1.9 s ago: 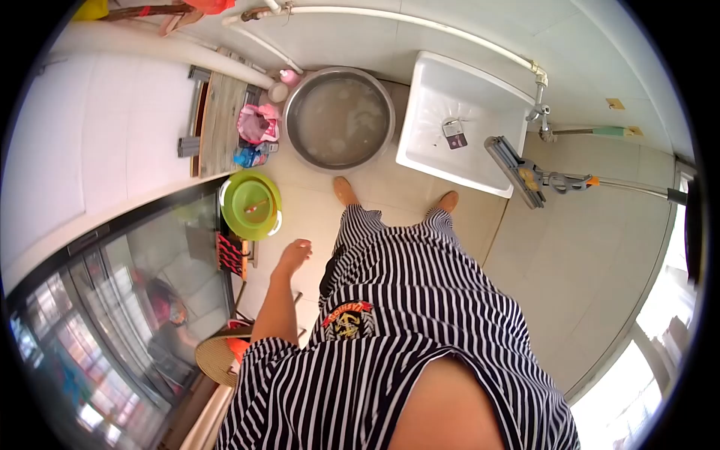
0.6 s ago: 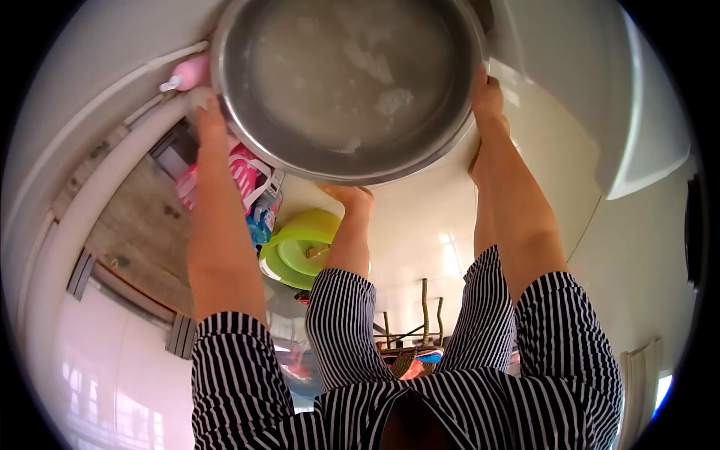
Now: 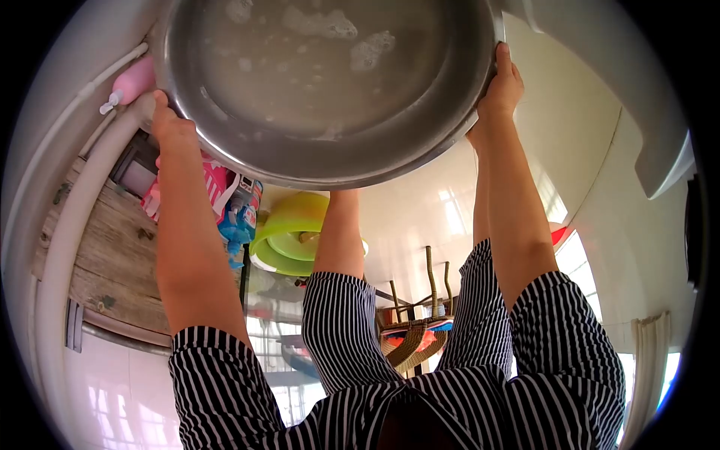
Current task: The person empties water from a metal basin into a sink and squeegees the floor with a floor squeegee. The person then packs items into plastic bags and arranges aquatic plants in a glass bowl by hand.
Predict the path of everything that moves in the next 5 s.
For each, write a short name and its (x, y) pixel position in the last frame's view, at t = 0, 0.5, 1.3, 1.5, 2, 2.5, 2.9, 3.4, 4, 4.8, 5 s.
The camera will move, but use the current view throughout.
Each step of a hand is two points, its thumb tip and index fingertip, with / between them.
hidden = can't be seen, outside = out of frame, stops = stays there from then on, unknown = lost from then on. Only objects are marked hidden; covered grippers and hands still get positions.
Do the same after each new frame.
large stainless steel basin: (330, 58) (377, 123) (560, 406) (588, 391) (646, 333) (656, 311) (660, 324) (660, 316) (664, 291) (665, 309) (678, 285)
left hand: (160, 90)/(171, 90) (129, 192)/(149, 176) (199, 434)/(204, 409) outside/(252, 441) unknown
right hand: (502, 50)/(488, 60) (558, 169)/(538, 172) (648, 329)/(628, 340) (654, 324)/(636, 334) (673, 304)/(661, 305) (681, 290)/(670, 298) unknown

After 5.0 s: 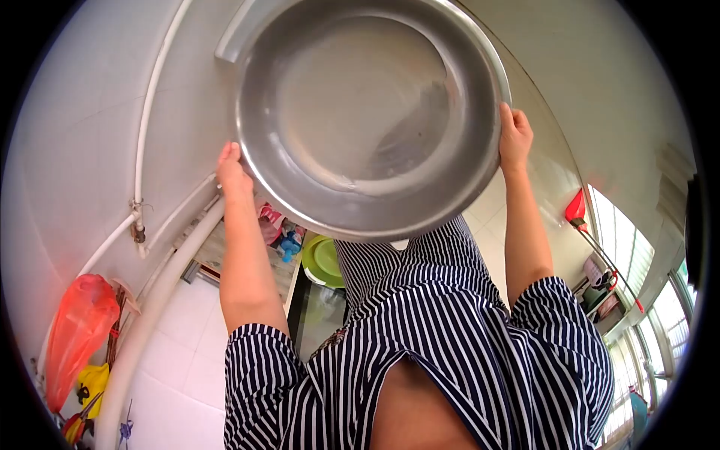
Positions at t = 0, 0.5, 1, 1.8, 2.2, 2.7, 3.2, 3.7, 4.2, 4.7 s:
large stainless steel basin: (372, 112) (314, 176) (346, 160) (335, 32) (327, 71) (310, 130) (320, 98) (282, 101) (294, 93) (288, 177)
left hand: (234, 143)/(230, 141) (174, 211)/(173, 207) (179, 171)/(184, 170) (134, 49)/(134, 48) (128, 97)/(124, 101) (158, 148)/(172, 146) (184, 135)/(189, 136) (248, 171)/(251, 175) (245, 176)/(241, 187) (282, 289)/(282, 294)
right hand: (503, 105)/(502, 120) (434, 115)/(436, 130) (466, 80)/(466, 95) outside (447, 20)/(455, 28) (419, 62)/(416, 61) (433, 61)/(430, 58) (413, 54)/(416, 50) unknown

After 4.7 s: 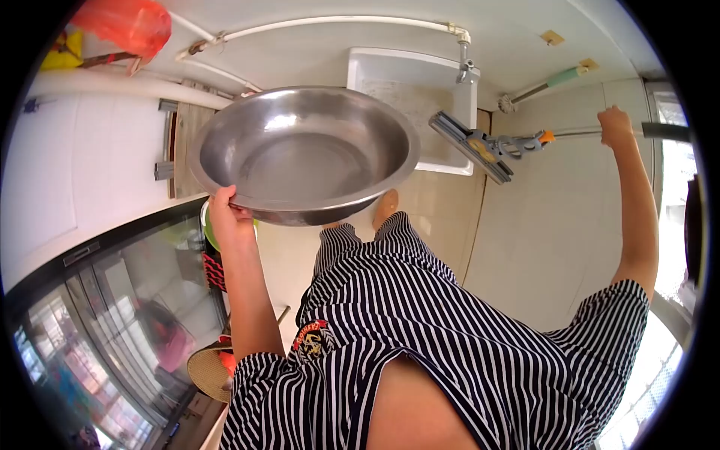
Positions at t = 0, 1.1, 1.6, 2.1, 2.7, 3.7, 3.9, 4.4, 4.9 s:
large stainless steel basin: (305, 154) (225, 230) (243, 247) (250, 239) (235, 223) (238, 239) (235, 235) (214, 193) (254, 112)
gray and orange floor squeegee mop: (548, 137) (439, 100) (368, 113) (309, 89) (341, 105) (356, 105) (356, 110) (395, 166) (411, 189)
left hand: (230, 187)/(224, 189) (208, 291)/(209, 292) (238, 309)/(239, 308) (228, 312)/(230, 316) (215, 289)/(214, 294) (229, 296)/(229, 296) (226, 297)/(226, 298) (191, 263)/(193, 265) (178, 146)/(175, 152)
right hand: (608, 127)/(606, 123) (466, 87)/(466, 86) (371, 108)/(379, 107) (300, 84)/(298, 80) (344, 101)/(348, 97) (357, 117)/(355, 103) (344, 120)/(348, 111) (404, 183)/(403, 165) (435, 203)/(431, 185)

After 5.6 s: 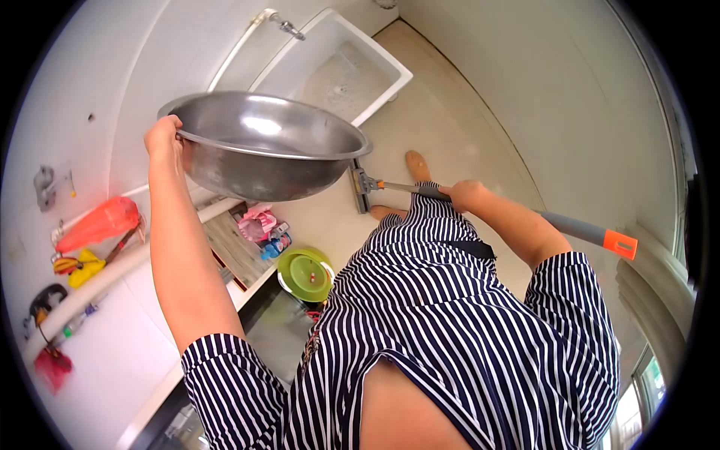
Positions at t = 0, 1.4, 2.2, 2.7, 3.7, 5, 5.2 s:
large stainless steel basin: (264, 143) (261, 156) (272, 164) (276, 165) (275, 155) (268, 187) (269, 186)
left hand: (177, 117)/(172, 118) (191, 173)/(190, 179) (207, 196)/(202, 199) (212, 199)/(208, 203) (218, 190)/(218, 193) (222, 222)/(221, 227) (222, 222)/(221, 226)
right hand: (461, 208)/(442, 192) (464, 207)/(443, 190) (465, 201)/(443, 185) (466, 202)/(452, 186) (443, 191)/(434, 176) (442, 208)/(432, 191) (440, 211)/(434, 194)

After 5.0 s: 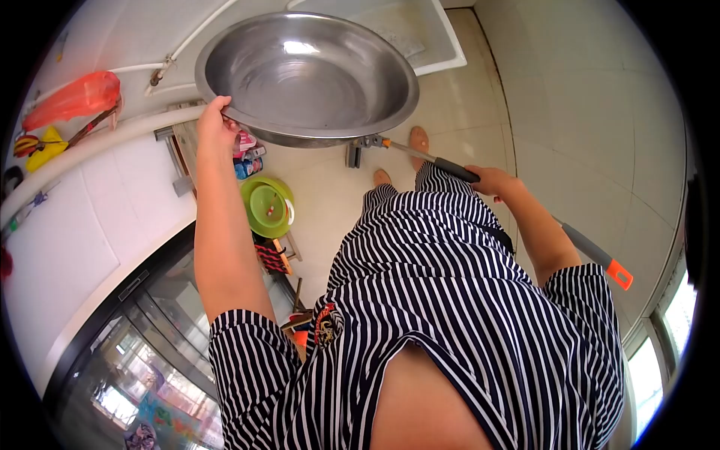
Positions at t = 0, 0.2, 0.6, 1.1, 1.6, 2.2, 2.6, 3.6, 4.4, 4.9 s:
large stainless steel basin: (307, 79) (307, 78) (300, 80) (300, 94) (300, 95) (300, 91) (303, 87) (305, 89) (272, 193) (271, 246)
gray and orange floor squeegee mop: (450, 168) (451, 168) (444, 168) (443, 171) (445, 172) (446, 171) (447, 172) (452, 160) (421, 169) (389, 172)
left hand: (228, 96)/(224, 101) (228, 96)/(224, 101) (228, 95)/(223, 100) (226, 104)/(225, 109) (224, 109)/(222, 112) (223, 107)/(221, 110) (227, 101)/(227, 106) (248, 135)/(250, 135) (283, 261)/(285, 258) (298, 281)/(299, 280)
right hand: (475, 185)/(468, 167) (474, 187)/(468, 169) (470, 189)/(463, 171) (473, 191)/(466, 174) (474, 194)/(467, 174) (479, 194)/(469, 176) (476, 194)/(474, 179) (460, 155)/(468, 161) (442, 178)/(454, 175) (413, 189)/(433, 186)

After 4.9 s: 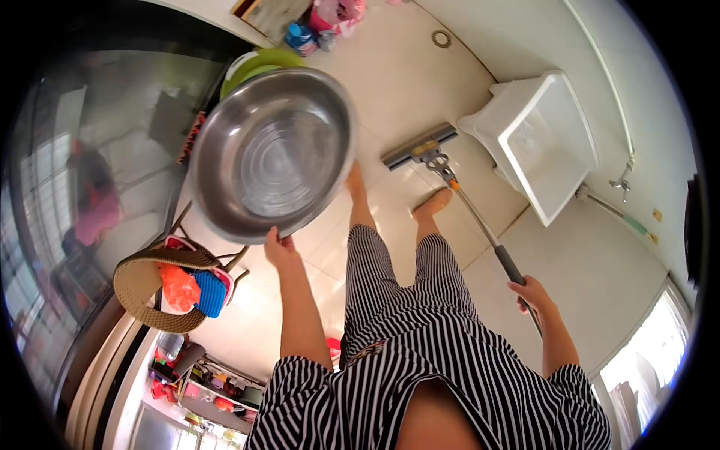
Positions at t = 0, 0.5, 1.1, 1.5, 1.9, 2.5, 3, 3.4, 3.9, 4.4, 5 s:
large stainless steel basin: (273, 155) (328, 143) (416, 108) (442, 120) (444, 126) (442, 127) (446, 129) (427, 109) (411, 52) (412, 46) (405, 44)
gray and orange floor squeegee mop: (495, 245) (481, 227) (512, 246) (511, 252) (493, 245) (496, 244) (503, 250) (511, 262) (487, 227) (474, 213) (468, 224)
green plastic basin stack with brush: (259, 65) (259, 65) (259, 65) (259, 65) (267, 97) (333, 93) (380, 40) (380, 40) hidden hidden hidden
left hand: (272, 228)/(272, 228) (303, 247)/(303, 241) (377, 202)/(380, 197) (300, 154)/(305, 157) (275, 133)/(284, 137) (340, 135)/(341, 135) (343, 102)/(358, 109) (369, 172)/(368, 171) (355, 120)/(349, 119) (375, 79)/(359, 84) (456, 212)/(474, 220)
right hand: (514, 282)/(519, 288) (484, 209)/(475, 223) (497, 200)/(490, 203) (507, 214)/(501, 213) (493, 206)/(492, 202) (497, 205)/(494, 203) (501, 211)/(497, 210) (501, 213)/(497, 212) (492, 240)/(492, 233) (489, 245)/(492, 238) (502, 275)/(493, 246)

